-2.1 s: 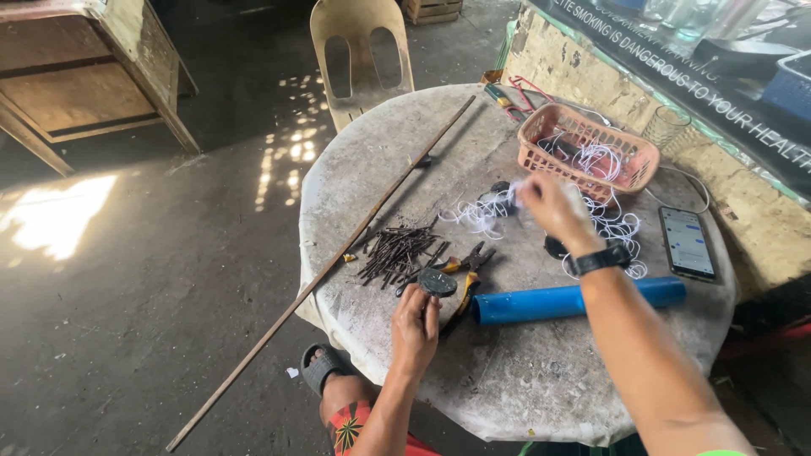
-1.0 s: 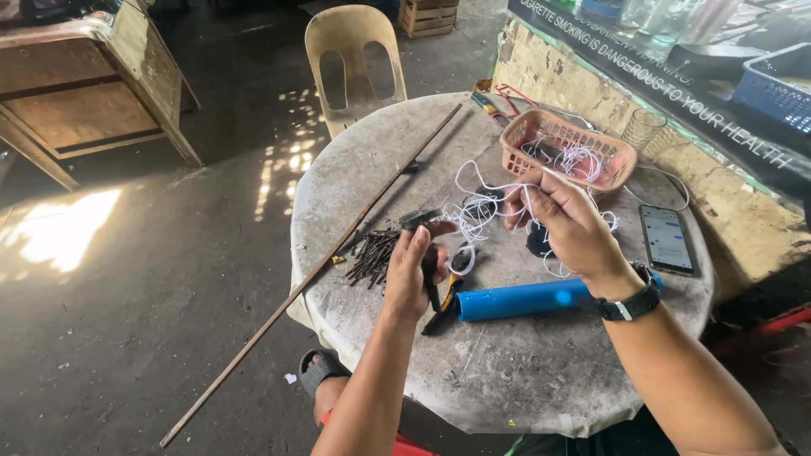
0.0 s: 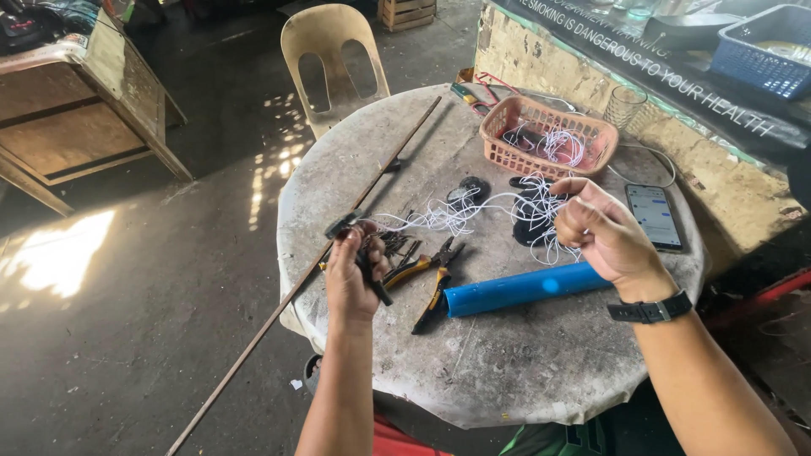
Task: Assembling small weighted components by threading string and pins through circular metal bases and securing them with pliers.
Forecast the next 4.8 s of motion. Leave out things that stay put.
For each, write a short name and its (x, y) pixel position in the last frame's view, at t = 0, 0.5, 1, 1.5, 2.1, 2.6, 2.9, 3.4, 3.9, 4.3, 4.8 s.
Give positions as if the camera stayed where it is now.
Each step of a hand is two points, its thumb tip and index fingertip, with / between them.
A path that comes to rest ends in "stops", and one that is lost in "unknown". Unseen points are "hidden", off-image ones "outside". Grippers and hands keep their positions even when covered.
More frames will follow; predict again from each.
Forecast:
black round disc: (342, 225) (330, 231) (391, 238) (437, 247) (470, 273) (473, 287) (472, 288) (458, 282) (459, 280) (461, 268) (485, 230)
black-handled needle tool: (374, 279) (363, 280) (412, 304) (430, 277) hidden hidden hidden hidden hidden hidden hidden
white string: (463, 213) (474, 218) (483, 257) (478, 286) (503, 301) (513, 309) (513, 308) (495, 300) (471, 305) (474, 294) (491, 258)
left hand: (354, 233)/(367, 231) (352, 236)/(351, 242) (419, 253)/(421, 252) (462, 258)/(456, 261) (459, 279)/(455, 289) (461, 295)/(458, 305) (459, 302)/(457, 312) (456, 291)/(448, 306) (455, 295)/(460, 293) (460, 292)/(465, 287) (426, 268)/(432, 266)
right hand: (573, 202)/(554, 187) (602, 203)/(599, 211) (599, 185)/(603, 197) (472, 260)/(468, 263) (484, 271)/(492, 281) (485, 286)/(502, 292) (489, 282)/(502, 287) (478, 279)/(473, 268) (470, 289)/(458, 273) (469, 268)/(459, 261) (494, 233)/(494, 240)

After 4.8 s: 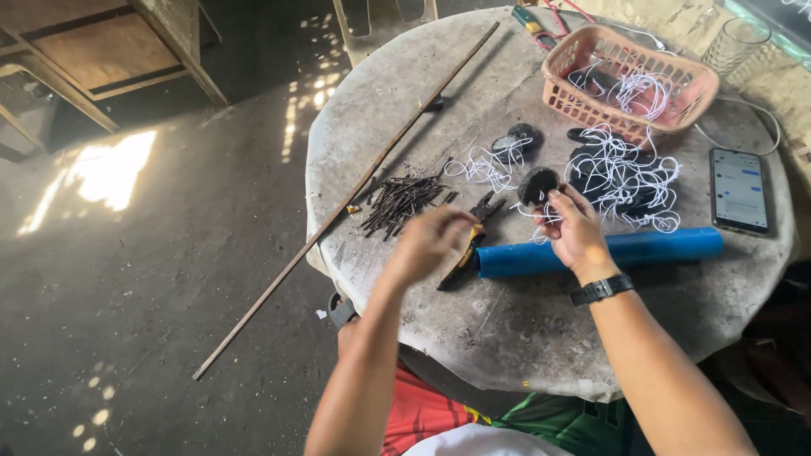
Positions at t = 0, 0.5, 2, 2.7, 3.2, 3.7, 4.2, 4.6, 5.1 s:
black round disc: (539, 187) (523, 200) (517, 199) (514, 206) (514, 210) (456, 186) (365, 214) (359, 222) (460, 215)
black-handled needle tool: hidden hidden hidden hidden hidden (438, 229) (380, 263) (374, 276) hidden
white string: (541, 220) (523, 230) (518, 217) (523, 222) (515, 245) (503, 206) (466, 198) (467, 200) (487, 244)
left hand: (466, 224)/(472, 223) (405, 184)/(405, 188) (525, 195)/(524, 189) (523, 190)/(522, 183) (538, 203)/(523, 207) (467, 170)/(468, 179) (357, 196)/(371, 211) (339, 217)/(354, 228) (444, 211)/(443, 213)
right hand: (549, 192)/(548, 200) (539, 200)/(534, 203) (526, 214)/(529, 196) (522, 206)/(522, 201) (521, 211)/(526, 196) (561, 192)/(548, 183) (571, 184)/(560, 175) (570, 183)/(557, 177) (470, 233)/(491, 226)

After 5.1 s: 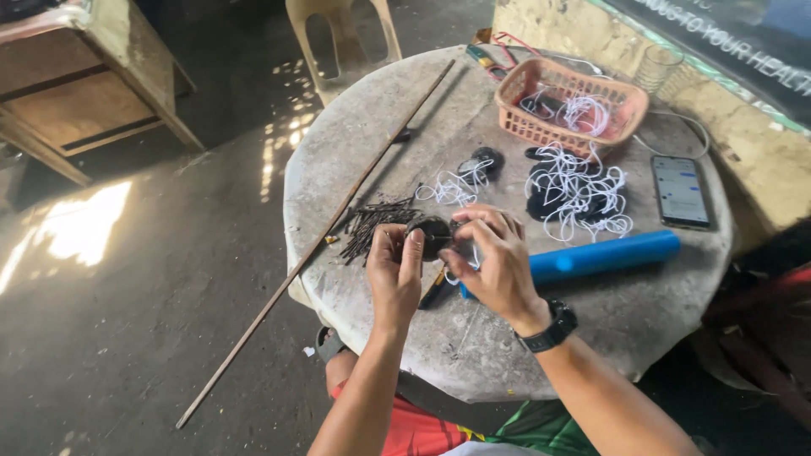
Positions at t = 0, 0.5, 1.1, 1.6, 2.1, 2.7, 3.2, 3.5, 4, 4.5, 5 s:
black round disc: (430, 237) (448, 243) (367, 234) (561, 286) (521, 237) (488, 198) (486, 200) (503, 187) stops
black round disc: (488, 160) (488, 160) (488, 160) (488, 160) (488, 160) (488, 160) (488, 160) (488, 160) (484, 156) (499, 151) (480, 235)
black-handled needle tool: hidden hidden (365, 285) (375, 290) (384, 295) (376, 301) (372, 302) (369, 302) (372, 297) hidden hidden
white string: (461, 263) (447, 269) (412, 241) hidden hidden (490, 195) hidden hidden hidden hidden hidden
left hand: (411, 233)/(410, 235) (434, 238)/(432, 242) (347, 226)/(348, 241) (559, 283)/(545, 278) (403, 283)/(401, 278) (386, 290)/(393, 289) (380, 291)/(387, 290) (378, 292)/(387, 292) (379, 286)/(390, 288) (370, 288)/(388, 281) (442, 266)/(449, 256)
right hand: (437, 252)/(455, 244) (455, 257)/(469, 251) (685, 291)/(712, 318) (567, 293)/(555, 277) (539, 153)/(531, 138) (473, 152)/(473, 141) (464, 185)/(497, 193) (503, 182)/(514, 190) (487, 156)/(475, 138) (505, 146)/(509, 155) (483, 241)/(465, 236)

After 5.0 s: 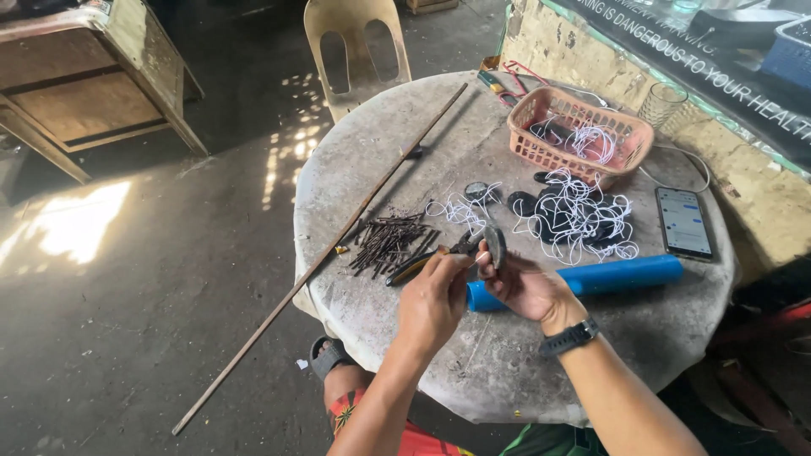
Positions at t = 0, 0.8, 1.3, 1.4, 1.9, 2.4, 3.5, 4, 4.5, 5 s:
black round disc: (494, 247) (483, 269) (397, 274) (399, 274) (406, 276) (407, 273) (409, 273) (445, 171) (439, 184) (486, 126)
black-handled needle tool: hidden hidden hidden hidden hidden hidden hidden (450, 187) (444, 180) (436, 172)
white string: (461, 209) (461, 209) (461, 209) (461, 209) (461, 209) (468, 206) (494, 153) (483, 156) (647, 91) (547, 139)
left hand: (464, 273)/(472, 264) (476, 281)/(479, 275) (391, 278)/(396, 281) (392, 277)/(397, 280) (394, 284)/(399, 290) (396, 283)/(401, 288) (405, 284)/(408, 285) (469, 183)/(458, 177) (445, 212)/(428, 174) (532, 153)/(511, 136)
right hand: (501, 252)/(483, 247) (496, 262)/(485, 265) (485, 177)/(482, 172) (474, 176)/(470, 173) (469, 211)/(470, 211) (482, 205)/(485, 208) (508, 143)/(511, 139) (503, 156)/(507, 152) (678, 91)/(678, 92) (567, 151)/(559, 148)

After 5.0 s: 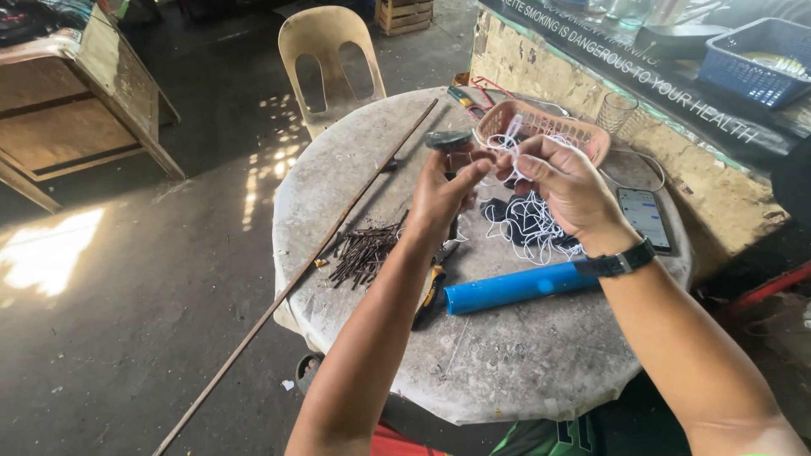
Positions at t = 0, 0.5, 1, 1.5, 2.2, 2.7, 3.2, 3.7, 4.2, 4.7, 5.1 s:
black round disc: (449, 139) (386, 136) (302, 136) (279, 147) (313, 188) (399, 196) (437, 202) (459, 234) (455, 236) stops
black-handled needle tool: (403, 184) (390, 173) (350, 218) (339, 230) (346, 255) (402, 224) (430, 231) (428, 266) (425, 306) stops
white string: (504, 149) (467, 197) (442, 192) (436, 194) (483, 179) (472, 226) (467, 252) (477, 239) stops
left hand: (489, 162)/(471, 148) (416, 155)/(415, 154) (341, 156)/(345, 136) (321, 167)/(322, 140) (344, 201)/(337, 187) (429, 218)/(424, 199) (460, 232)/(450, 216) (445, 245)/(455, 242) (453, 239)/(459, 246) (456, 246)/(460, 263) (450, 243)/(455, 257)
right hand: (519, 159)/(513, 156) (526, 196)/(529, 189) (528, 216)/(523, 213) (526, 208)/(515, 205) (610, 163)/(607, 156) (499, 214)/(491, 191) (452, 256)/(440, 256) (480, 240)/(484, 242) (487, 242)/(489, 242) stops

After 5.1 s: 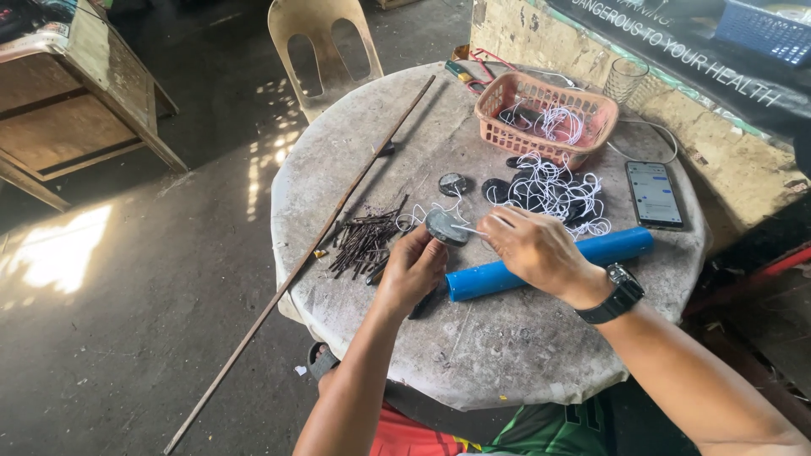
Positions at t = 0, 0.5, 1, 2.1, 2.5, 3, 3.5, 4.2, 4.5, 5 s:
black round disc: (446, 228) (470, 227) (458, 240) (473, 227) (472, 227) (476, 227) (477, 229) (469, 226) stops
black-handled needle tool: (419, 303) (417, 312) (414, 319) hidden hidden hidden hidden hidden hidden hidden
white string: (473, 229) (492, 258) (478, 271) (486, 260) stops
left hand: (445, 233)/(451, 247) (465, 251)/(471, 251) (464, 263)/(473, 277) (353, 234)/(350, 235) (343, 224)/(340, 221) (341, 253)/(339, 256) (355, 263)/(354, 265) (442, 256)/(437, 257) (451, 245)/(446, 243) (456, 241)/(448, 237)
right hand: (482, 233)/(487, 234) (480, 227)/(467, 216) (463, 241)/(453, 233) (482, 227)/(476, 221) (482, 225)/(477, 220) (485, 228)/(480, 220) (486, 229)/(480, 222) (478, 220)/(474, 214) (478, 225)/(472, 215) (482, 217)/(474, 214)

